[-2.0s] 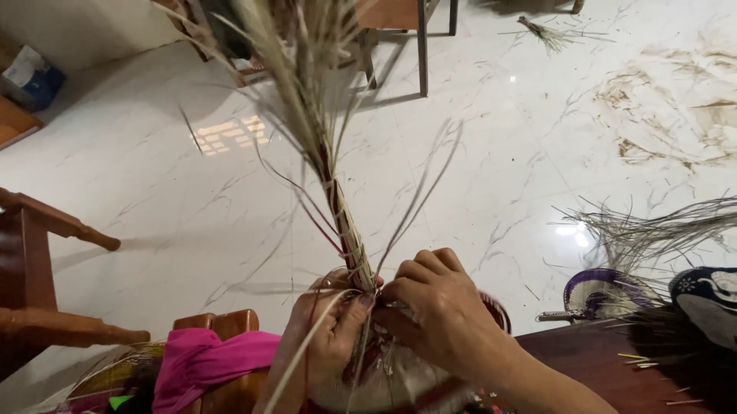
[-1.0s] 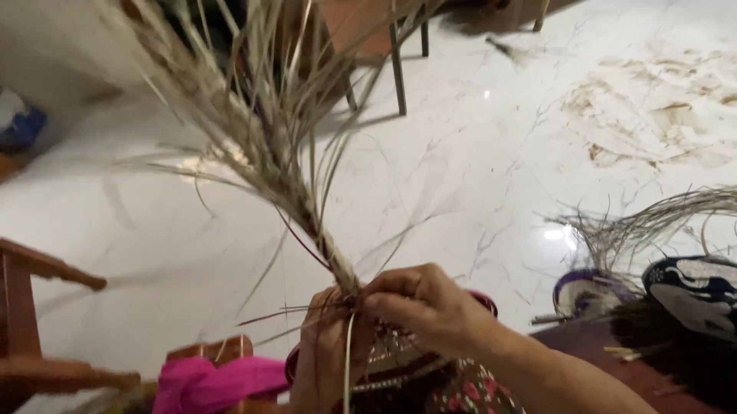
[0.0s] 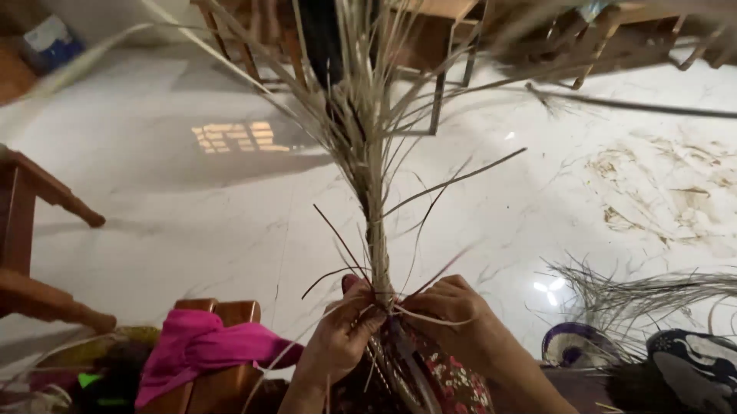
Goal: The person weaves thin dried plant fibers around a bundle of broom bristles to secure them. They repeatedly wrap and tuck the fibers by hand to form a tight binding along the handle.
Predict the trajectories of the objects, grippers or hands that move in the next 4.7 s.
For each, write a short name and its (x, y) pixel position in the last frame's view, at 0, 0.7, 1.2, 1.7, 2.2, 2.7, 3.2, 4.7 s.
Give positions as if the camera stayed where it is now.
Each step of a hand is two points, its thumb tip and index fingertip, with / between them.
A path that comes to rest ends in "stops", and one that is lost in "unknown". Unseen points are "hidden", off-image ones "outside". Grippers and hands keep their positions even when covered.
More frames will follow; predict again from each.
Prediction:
woven maroon and cream fan with long fiber bundle handle: (381, 283) (398, 275) (395, 283) (375, 286) (377, 287) (392, 287) (366, 286) (352, 276)
left hand: (385, 310)/(400, 300) (398, 311)/(401, 295) (393, 312)/(397, 298) (385, 313)/(394, 305) (387, 312)/(397, 302) (386, 320)/(389, 305) (367, 317)/(373, 311) (351, 318)/(371, 298)
right hand: (402, 322)/(398, 316) (427, 312)/(416, 297) (412, 318)/(408, 308) (464, 349)/(422, 307) (390, 326)/(394, 322) (424, 319)/(407, 333) (408, 339)/(403, 333) (397, 311)/(386, 294)

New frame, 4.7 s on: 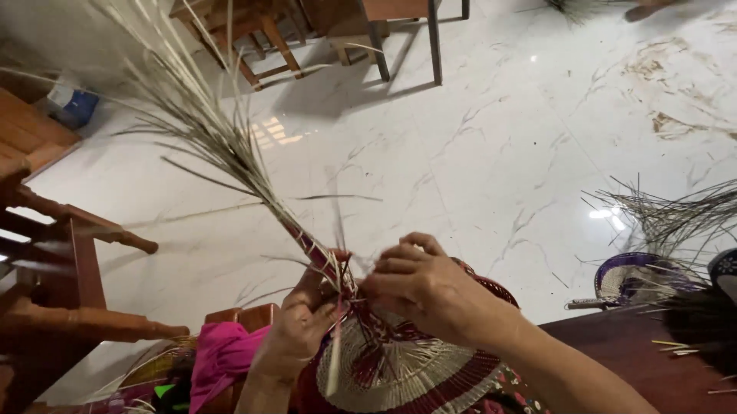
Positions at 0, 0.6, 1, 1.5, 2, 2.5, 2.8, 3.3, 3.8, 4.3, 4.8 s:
woven maroon and cream fan with long fiber bundle handle: (332, 273) (343, 268) (345, 257) (349, 261) (354, 261) (365, 258) (369, 253) (370, 249) (368, 257) (370, 255) (361, 259)
left hand: (345, 312)/(362, 288) (354, 308)/(362, 315) (343, 302)/(362, 302) (364, 291)/(377, 282) (368, 285)/(382, 286) (378, 289)/(389, 292) (378, 290)/(386, 293) (381, 284)/(391, 291) (383, 285)/(396, 275) (385, 290)/(397, 280) (376, 289)/(384, 293)
right hand: (377, 302)/(362, 288) (362, 260)/(370, 265) (364, 295)/(353, 278) (366, 349)/(353, 339) (373, 373)/(363, 367) (400, 323)/(393, 299) (379, 293)/(389, 274) (381, 332)/(379, 321) (396, 320)/(401, 283) (389, 300)/(387, 291) (397, 265)/(391, 256)

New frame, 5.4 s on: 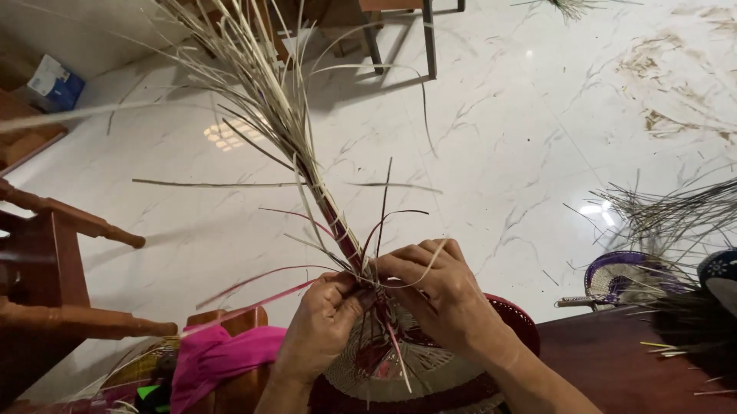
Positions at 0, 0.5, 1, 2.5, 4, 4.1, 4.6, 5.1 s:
woven maroon and cream fan with long fiber bundle handle: (355, 258) (362, 261) (354, 269) (322, 271) (331, 271) (331, 268) (330, 260) (333, 270)
left hand: (372, 294)/(381, 287) (375, 299)/(382, 293) (369, 300)/(381, 287) (341, 296)/(354, 284) (348, 302)/(358, 287) (347, 300)/(360, 285) (351, 301)/(355, 281) (351, 296)/(364, 286)
right hand: (390, 287)/(373, 261) (384, 304)/(376, 301) (395, 337)/(373, 326) (351, 307)/(349, 283) (361, 290)/(350, 285) (359, 289)/(351, 293) (351, 302)/(337, 298) (374, 413)/(364, 403)

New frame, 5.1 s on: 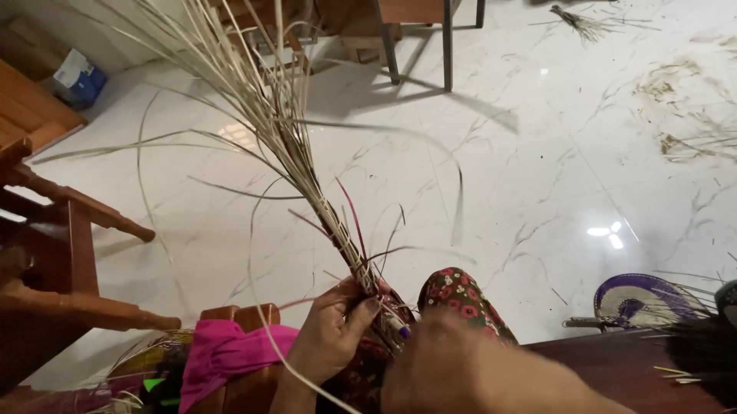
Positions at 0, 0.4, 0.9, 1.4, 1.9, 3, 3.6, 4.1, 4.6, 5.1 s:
woven maroon and cream fan with long fiber bundle handle: (362, 273) (361, 271) (359, 263) (358, 267) (365, 270) (375, 267) (386, 260) (395, 257) (402, 255) (405, 266)
left hand: (375, 299)/(388, 291) (379, 301)/(389, 288) (373, 293)/(386, 283) (372, 292)/(382, 290) (380, 299)/(379, 301) (391, 294)/(402, 281) (395, 288)/(408, 277) (396, 282)/(390, 309) (412, 299)/(404, 295) (411, 301)/(406, 279)
right hand: outside/(391, 406) (389, 309)/(385, 310) (387, 281)/(374, 288) (445, 339)/(437, 336) (403, 297)/(397, 298) (426, 322)/(436, 340) (412, 312)/(405, 287) (413, 298)/(413, 288) (426, 294)/(425, 304) (436, 297)/(418, 302)

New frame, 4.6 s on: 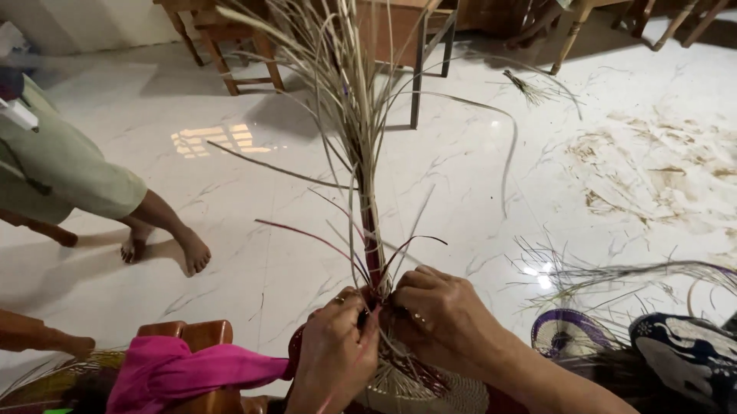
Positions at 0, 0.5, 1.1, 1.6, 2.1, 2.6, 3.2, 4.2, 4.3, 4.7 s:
woven maroon and cream fan with long fiber bundle handle: (375, 274) (381, 283) (356, 289) (335, 288) (358, 297) (351, 306) (348, 313) (345, 300) (350, 288) (326, 284)
left hand: (381, 318)/(373, 314) (385, 319)/(380, 297) (364, 327)/(368, 325) (344, 322)/(355, 309) (365, 324)/(377, 317) (362, 340)/(375, 326) (364, 343)/(375, 331) (362, 340)/(367, 311) (349, 321)/(368, 316) (334, 318)/(350, 305)
right hand: (399, 313)/(398, 322) (411, 315)/(394, 320) (495, 217)/(497, 228) (368, 341)/(357, 308) (364, 383)/(352, 366) (422, 363)/(406, 363) (405, 351)/(386, 338) (375, 333)/(357, 325) (379, 329)/(360, 329) (375, 340)/(349, 329)

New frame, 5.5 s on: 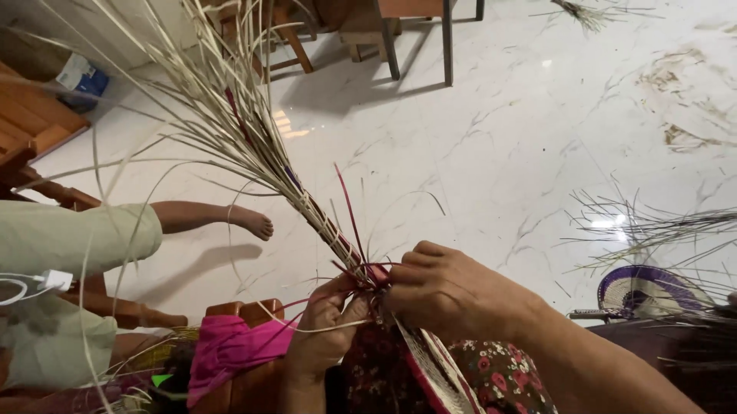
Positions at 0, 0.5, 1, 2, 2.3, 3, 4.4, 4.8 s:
woven maroon and cream fan with long fiber bundle handle: (356, 266) (355, 265) (338, 266) (353, 279) (359, 281) (355, 272) (367, 258) (364, 258)
left hand: (371, 295)/(379, 275) (369, 299)/(380, 297) (365, 299)/(374, 289) (376, 301)/(391, 290) (377, 307)/(384, 283) (365, 295)/(369, 271) (371, 286)/(387, 276) (377, 294)/(385, 275)
right hand: (391, 306)/(403, 311) (374, 306)/(367, 295) (405, 340)/(392, 331) (399, 321)/(411, 319) (398, 320)/(399, 304) (394, 292)/(376, 269) (388, 307)/(386, 306) (384, 325)/(381, 334)

